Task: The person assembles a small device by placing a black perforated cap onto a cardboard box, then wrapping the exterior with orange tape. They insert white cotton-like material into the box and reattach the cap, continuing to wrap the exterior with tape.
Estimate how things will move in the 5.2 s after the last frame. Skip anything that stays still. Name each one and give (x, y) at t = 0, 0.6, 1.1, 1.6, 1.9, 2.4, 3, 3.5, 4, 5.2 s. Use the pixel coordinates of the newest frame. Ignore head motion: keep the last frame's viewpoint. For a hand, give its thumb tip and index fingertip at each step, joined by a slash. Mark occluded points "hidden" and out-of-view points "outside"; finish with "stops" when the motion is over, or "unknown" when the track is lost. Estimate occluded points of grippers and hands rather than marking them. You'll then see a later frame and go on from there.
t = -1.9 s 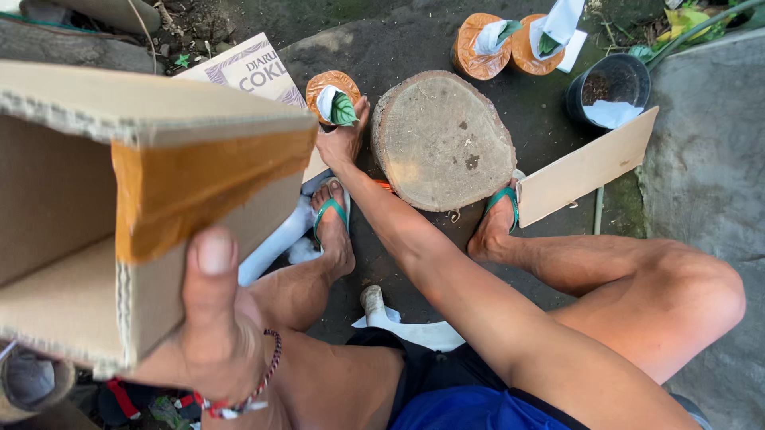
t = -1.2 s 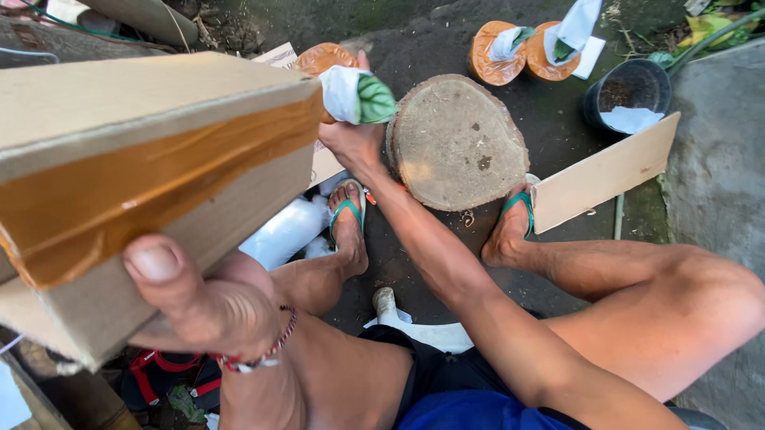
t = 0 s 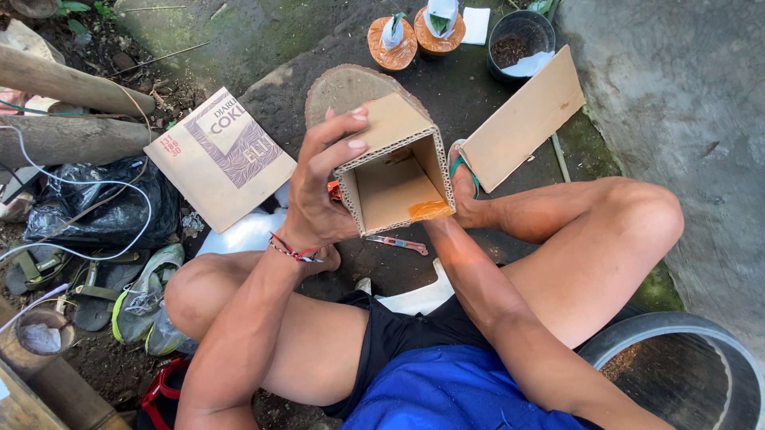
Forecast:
square cardboard box sleeve: (390, 167) (404, 145) (396, 120) (376, 113) (352, 80) (385, 141) (384, 163) (386, 152) (391, 159) (385, 163)
black plant pot wrapped in orange tape: hidden (392, 137) (392, 135) (393, 142) (425, 127) (414, 121) (397, 135) (391, 118) (397, 120) (387, 121)
left hand: (404, 209)/(359, 146) (419, 193)/(372, 110) (417, 170)/(365, 87) (391, 161)/(362, 114) (401, 145)/(367, 112) (360, 131)/(418, 114) (403, 177)/(341, 85) (402, 164)/(362, 85) (402, 161)/(359, 85) (402, 165)/(344, 90)
right hand: (382, 148)/(399, 112) (363, 162)/(380, 125) (381, 166)/(409, 120) (372, 160)/(398, 121) (401, 159)/(427, 99) (401, 143)/(407, 59) (387, 169)/(409, 59) (403, 163)/(406, 75) (413, 169)/(419, 55) (400, 119)/(397, 66)

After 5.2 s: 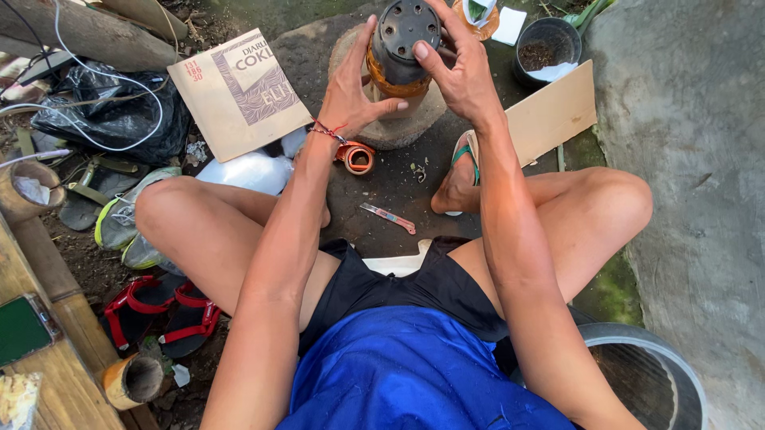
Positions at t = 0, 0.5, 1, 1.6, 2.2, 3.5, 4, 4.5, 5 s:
orange tape dispenser with brown tape roll: (354, 156) (354, 156) (354, 156) (354, 156) (354, 156) (341, 145) (351, 184) (329, 182) (341, 177)
left hand: (410, 109)/(371, 15) (401, 105)/(377, 20) (398, 101)/(378, 24) (398, 107)/(380, 20) (404, 108)/(373, 25) (364, 135)/(365, 129) (361, 164)/(348, 158) (305, 205)/(297, 185) (307, 206)/(306, 181)
right hand: (417, 49)/outside (416, 54)/outside (406, 69)/(422, 5) (410, 72)/(426, 8) (414, 72)/(430, 17) (474, 6)/outside outside (443, 97)/(425, 91) (418, 147)/(395, 142)

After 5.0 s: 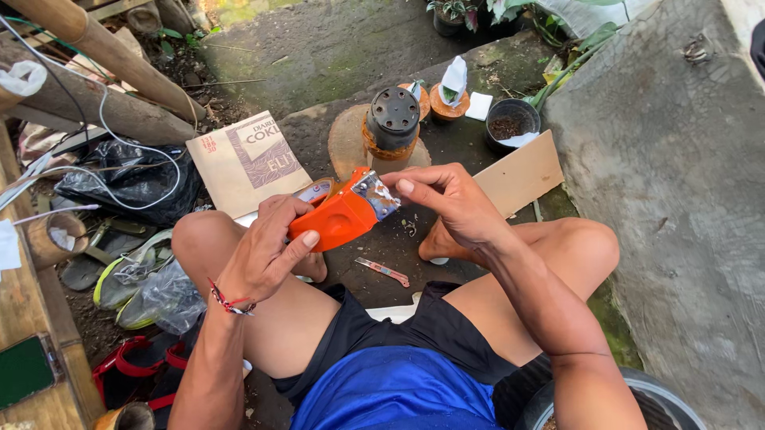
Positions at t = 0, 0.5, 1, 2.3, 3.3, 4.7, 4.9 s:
orange tape dispenser with brown tape roll: (341, 215) (363, 198) (205, 109) (354, 232) (353, 209) (331, 158) (336, 158)
left hand: (313, 235)/(311, 217) (344, 214)/(325, 203) (176, 119)/(179, 136) (334, 234)/(336, 234) (327, 239)/(311, 215) (326, 157)/(323, 171) (333, 155)/(328, 171)
right hand: (404, 185)/(386, 185) (416, 160)/(411, 166) (562, 59)/(556, 73) (436, 229)/(416, 218) (502, 162)/(499, 170) (418, 139)/(416, 140) (408, 140)/(404, 141)

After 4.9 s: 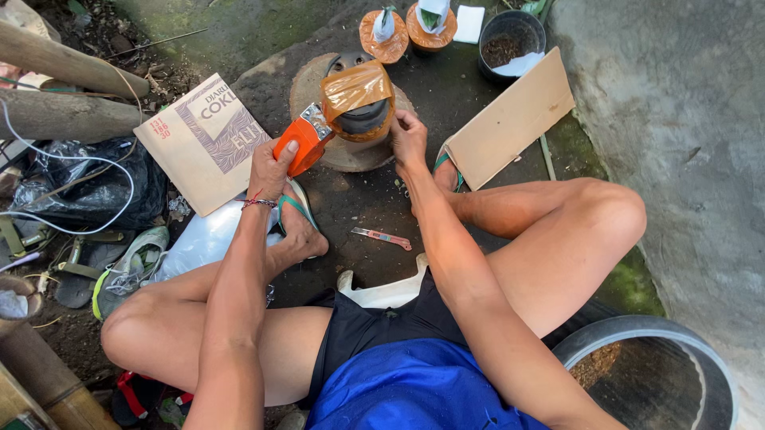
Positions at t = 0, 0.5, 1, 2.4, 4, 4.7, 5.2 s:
square cardboard box sleeve: (362, 140) (362, 140) (362, 140) (320, 133) hidden (385, 126) (380, 126)
black plant pot wrapped in orange tape: (357, 98) (357, 98) (357, 98) (373, 81) (401, 93) (399, 90) (395, 95)
orange tape dispenser with brown tape roll: (302, 140) (305, 141) (309, 139) (311, 143) outside (407, 5) outside
left hand: (297, 141)/(297, 157) (299, 140)/(303, 155) (301, 140)/(304, 153) (315, 142)/(292, 155) (403, 16)/outside (406, 12)/outside (405, 12)/outside
right hand: (385, 104)/(380, 105) (390, 105)/(378, 100) (407, 120)/(384, 103) (338, 147)/(310, 103) (355, 127)/(413, 34) (354, 122)/(415, 77) (353, 123)/(402, 80)

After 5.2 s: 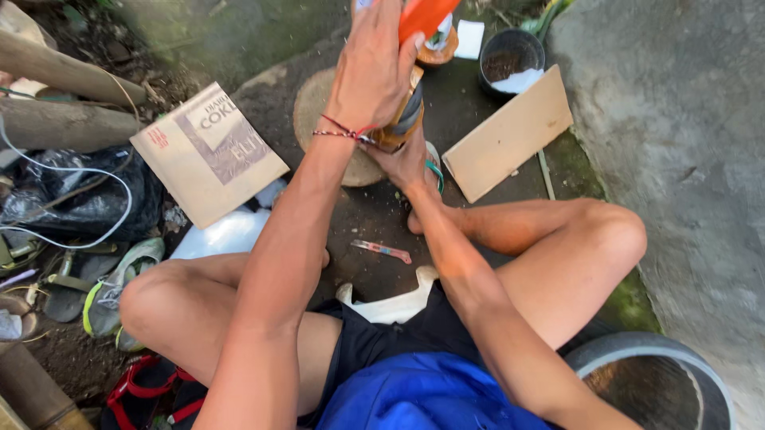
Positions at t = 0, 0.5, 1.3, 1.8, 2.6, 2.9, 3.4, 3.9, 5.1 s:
square cardboard box sleeve: (385, 143) (388, 145) (379, 153) (374, 158) (373, 151) stops
black plant pot wrapped in orange tape: (400, 113) (381, 114) stops
orange tape dispenser with brown tape roll: (424, 17) (421, 30) (355, 7) (304, 92) (290, 179) (324, 221) (231, 150) (185, 152) (320, 152)
left hand: (416, 37)/(403, 4) (416, 43)/outside (359, 26)/(338, 19) (333, 111)/(327, 110) (277, 224)/(266, 209) (298, 267)/(285, 241) (190, 198)/(190, 188) (158, 166)/(167, 168) (305, 146)/(319, 147)
right hand: (358, 140)/(407, 98) (416, 164)/(419, 116) (350, 142)/(418, 102) (399, 157)/(399, 73) (433, 95)/(426, 64) (392, 165)/(379, 158) (541, 5)/(539, 10) (583, 5)/(583, 12) (425, 123)/(416, 132)

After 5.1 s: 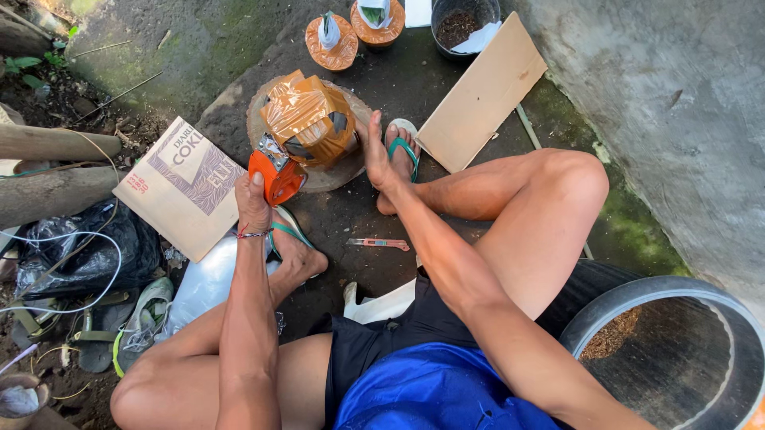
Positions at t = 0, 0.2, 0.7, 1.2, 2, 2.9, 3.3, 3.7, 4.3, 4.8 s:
square cardboard box sleeve: (320, 155) (320, 155) (270, 172) (248, 180) (333, 136) (332, 137) (327, 143) (292, 125) (301, 140) (309, 144)
black plant pot wrapped in orange tape: (307, 119) (307, 119) (298, 108) (306, 111) (381, 77) (329, 95) (304, 92) (237, 126) (247, 122) (243, 147)
orange tape dispenser with brown tape roll: (276, 171) (275, 173) (280, 179) (273, 183) (282, 172) (254, 96) (242, 125) (224, 203) (275, 219) (277, 177)
left hand: (256, 170)/(277, 164) (256, 173)/(277, 171) (273, 180)/(282, 188) (274, 185)/(262, 200) (288, 171)/(260, 178) (271, 110)/(276, 101) (253, 129)/(262, 121) (229, 209)/(236, 198) (272, 250)/(274, 232) (276, 204)/(284, 199)
right hand: (373, 116)/(373, 125) (371, 126)/(386, 129) (259, 148)/(224, 113) (268, 172)/(235, 124) (332, 187)/(312, 157) (294, 71)/(312, 50) (305, 167)/(333, 76) (311, 161)/(300, 97) (300, 156)/(300, 92) (312, 172)/(288, 117)

